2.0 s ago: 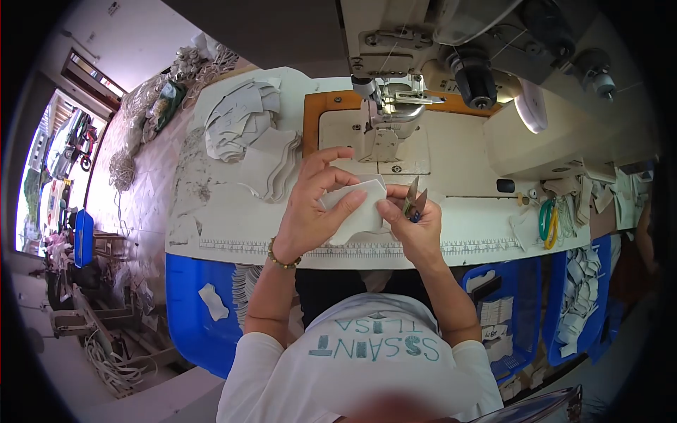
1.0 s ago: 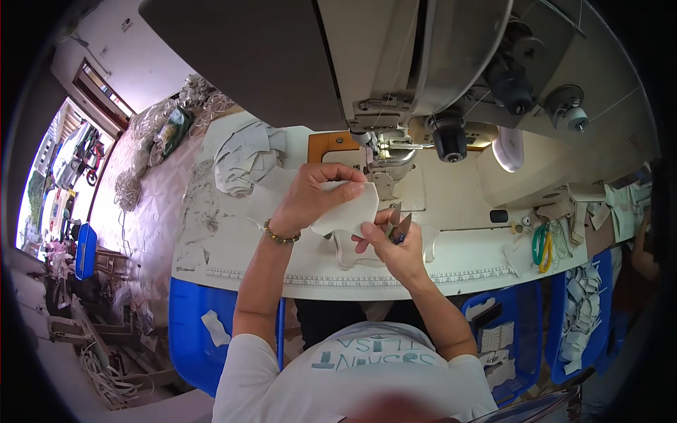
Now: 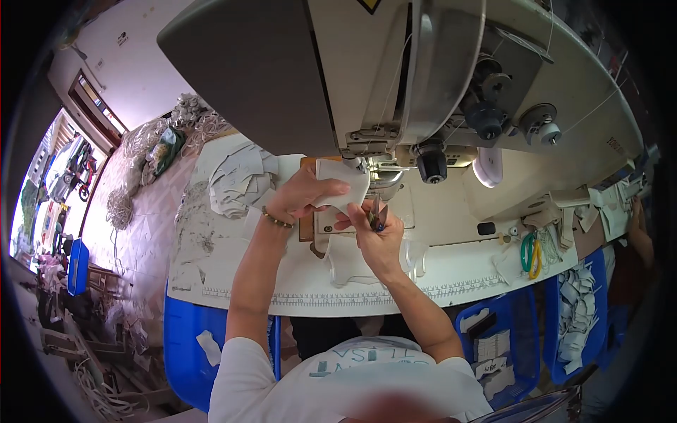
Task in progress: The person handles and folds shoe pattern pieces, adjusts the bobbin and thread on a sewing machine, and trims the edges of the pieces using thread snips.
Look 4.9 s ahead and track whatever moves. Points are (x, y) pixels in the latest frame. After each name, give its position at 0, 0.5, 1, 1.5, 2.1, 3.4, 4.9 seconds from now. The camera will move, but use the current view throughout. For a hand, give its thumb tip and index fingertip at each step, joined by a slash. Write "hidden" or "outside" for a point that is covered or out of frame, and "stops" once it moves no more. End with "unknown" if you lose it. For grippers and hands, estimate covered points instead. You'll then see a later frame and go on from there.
blue and green thread snips: (377, 215) (380, 217) (383, 225) (384, 238) (330, 229) (393, 253) (396, 241)
white shoe pattern piece: (343, 184) (343, 182) (343, 175) (310, 178) (288, 237) (264, 223) (264, 223)
white shoe pattern piece: hidden hidden hidden hidden hidden (366, 256) (348, 254)
left hand: (345, 185)/(348, 177) (346, 181)/(347, 174) (345, 166)/(348, 158) (302, 166)/(297, 150) (280, 246)/(270, 224) (361, 263)/(353, 240) (353, 237)/(352, 227)
right hand: (352, 207)/(350, 213) (357, 207)/(349, 210) (361, 215)/(351, 219) (363, 234)/(355, 240) (303, 233)/(303, 224) (396, 262)/(397, 235) (367, 242)/(366, 237)

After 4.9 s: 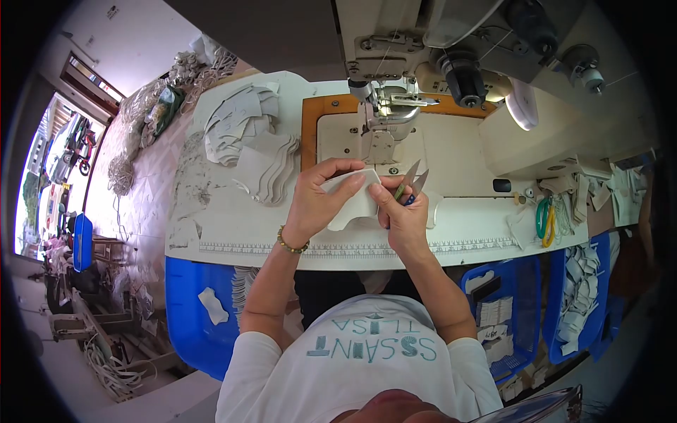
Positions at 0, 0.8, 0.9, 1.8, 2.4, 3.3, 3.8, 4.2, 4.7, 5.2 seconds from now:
blue and green thread snips: (409, 187) (401, 154) (402, 152) (394, 164) (396, 164) (365, 158) (387, 184) (348, 197) (459, 188) (471, 189)
white shoe pattern piece: (354, 199) (351, 126) (353, 122) (355, 116) (352, 106) (322, 165) (328, 195) (247, 150) (257, 154) (265, 158)
left hand: (361, 180)/(359, 168) (361, 110)/(361, 100) (363, 104)/(362, 95) (352, 122)/(351, 116) (350, 104)/(353, 101) (328, 157)/(324, 124) (328, 204)/(323, 174) (234, 128)/(236, 126) (250, 126)/(243, 125) (374, 213)/(367, 182)
right hand: (376, 186)/(375, 180) (367, 145)/(360, 151) (367, 142)/(361, 148) (361, 151)/(353, 155) (372, 150)/(357, 156) (367, 165)/(366, 156) (359, 183)/(356, 172) (328, 199)/(324, 189) (459, 193)/(470, 176) (399, 201)/(411, 178)

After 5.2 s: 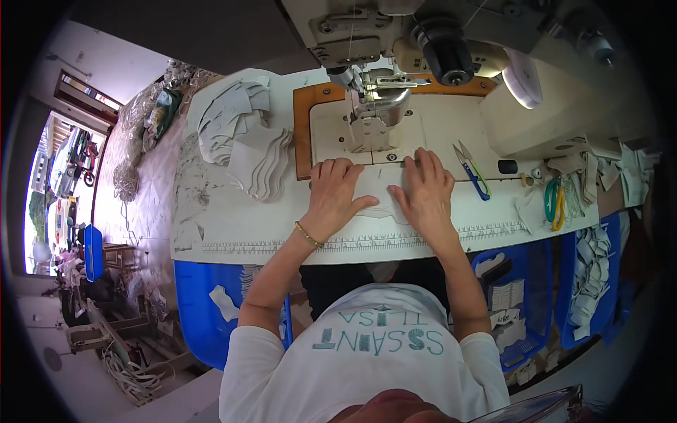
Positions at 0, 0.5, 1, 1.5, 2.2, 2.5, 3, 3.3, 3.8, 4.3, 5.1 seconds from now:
white shoe pattern piece: (379, 187) (364, 197) (359, 183) (348, 191) (330, 132) (332, 118) (330, 109) (331, 108) (331, 103) (326, 103) (272, 154)
left hand: (373, 203)/(363, 171) (362, 170)/(362, 176) (356, 165)/(349, 157) (354, 167)/(354, 159) (343, 104)/(346, 96) (342, 90)/(343, 81) (318, 84)/(330, 81) (337, 103)/(337, 97) (333, 96)/(337, 90) (304, 89)/(305, 76) (263, 156)/(257, 149)
right hand: (398, 189)/(409, 164) (381, 169)/(382, 141) (380, 173)/(374, 161) (371, 180)/(369, 168) (349, 145)/(343, 154) (353, 125)/(344, 135) (347, 129)/(341, 135) (348, 129)/(341, 138) (355, 127)/(342, 133) (359, 143)/(346, 153) (304, 189)/(301, 184)

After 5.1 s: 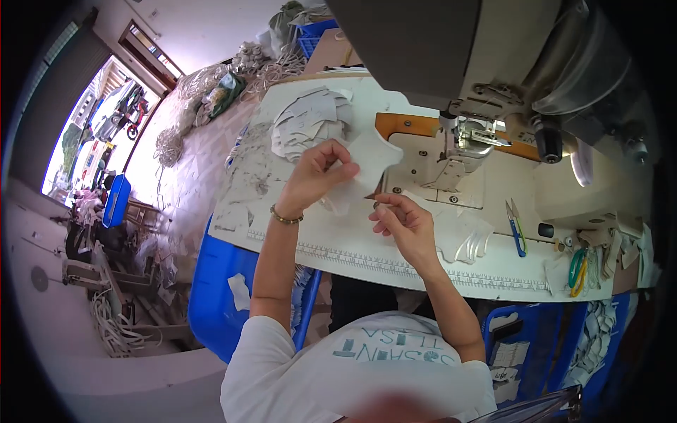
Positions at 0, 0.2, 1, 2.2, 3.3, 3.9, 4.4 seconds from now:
white shoe pattern piece: (362, 167) (314, 143) (328, 163) stops
white shoe pattern piece: hidden hidden (434, 223) (427, 210) (427, 154) (429, 144) (432, 140)
left hand: (353, 167)/(348, 158) (305, 132)/(306, 117) (424, 226)/(424, 195) (438, 195)/(435, 185) (442, 138)/(443, 121) (430, 142)/(433, 137) (435, 133)/(441, 126)
right hand: (384, 207)/(379, 202) (388, 213)/(382, 210) (451, 232)/(459, 218) (450, 209)/(446, 195) (446, 166)/(437, 165) (445, 165)/(437, 168) (452, 162)/(435, 168)

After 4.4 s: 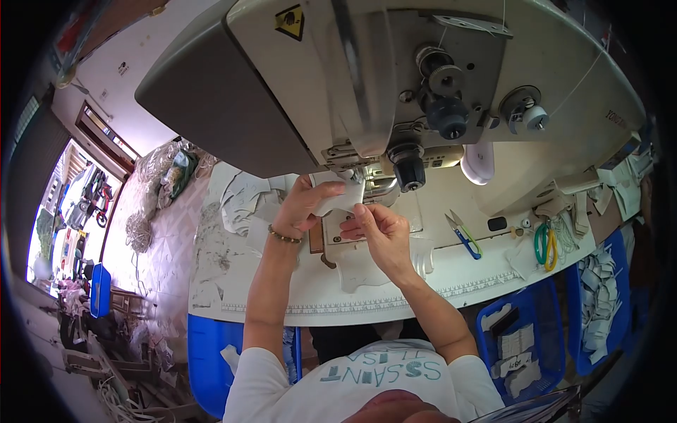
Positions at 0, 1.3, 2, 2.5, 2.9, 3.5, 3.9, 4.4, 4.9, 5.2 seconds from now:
white shoe pattern piece: (337, 192) (334, 217) (337, 224) (330, 230) (328, 239) (338, 241) (328, 235) (353, 252) (356, 264) (347, 290)
left hand: (339, 185)/(344, 177) (321, 232)/(308, 225) (326, 260)/(337, 249) (328, 261)/(333, 251) (333, 271)/(340, 262) (345, 275)/(354, 267) (333, 264)/(335, 255) (346, 279)/(329, 243) (348, 268)/(334, 250) (350, 279)/(340, 267)
right hand: (358, 207)/(348, 215) (358, 234)/(357, 222) (359, 243)/(360, 247) (357, 249)/(358, 246) (392, 219)/(392, 220) (371, 251)/(374, 248) (393, 242)/(385, 248) (364, 255)/(361, 252) (364, 265)/(369, 262) (367, 286)/(364, 280)

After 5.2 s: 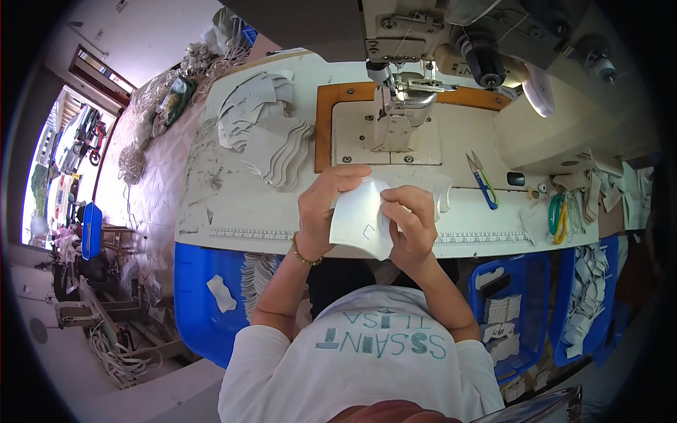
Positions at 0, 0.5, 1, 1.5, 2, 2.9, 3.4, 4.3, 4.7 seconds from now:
white shoe pattern piece: (362, 215) (362, 200) (364, 200) (368, 208) (386, 185) (357, 211) (344, 179) (329, 158) (342, 156)
curved metal bobbin cover: (416, 103) (416, 103) (416, 103) (416, 103) (416, 103) (416, 103) (416, 103) (452, 109) (460, 113)
left hand: (366, 201)/(357, 185) (356, 201)/(346, 201) (361, 200)/(344, 201) (366, 200)/(361, 180) (382, 216)/(384, 206) (361, 192)/(358, 185) (349, 160)/(348, 160) (392, 135)/(389, 123) (415, 137)/(417, 127)
right hand: (386, 213)/(386, 204) (377, 220)/(380, 215) (379, 222)/(381, 215) (384, 221)/(385, 210) (404, 183)/(403, 180) (377, 198)/(377, 195) (465, 107)/(451, 107) (471, 121)/(460, 96) (475, 184)/(477, 168)

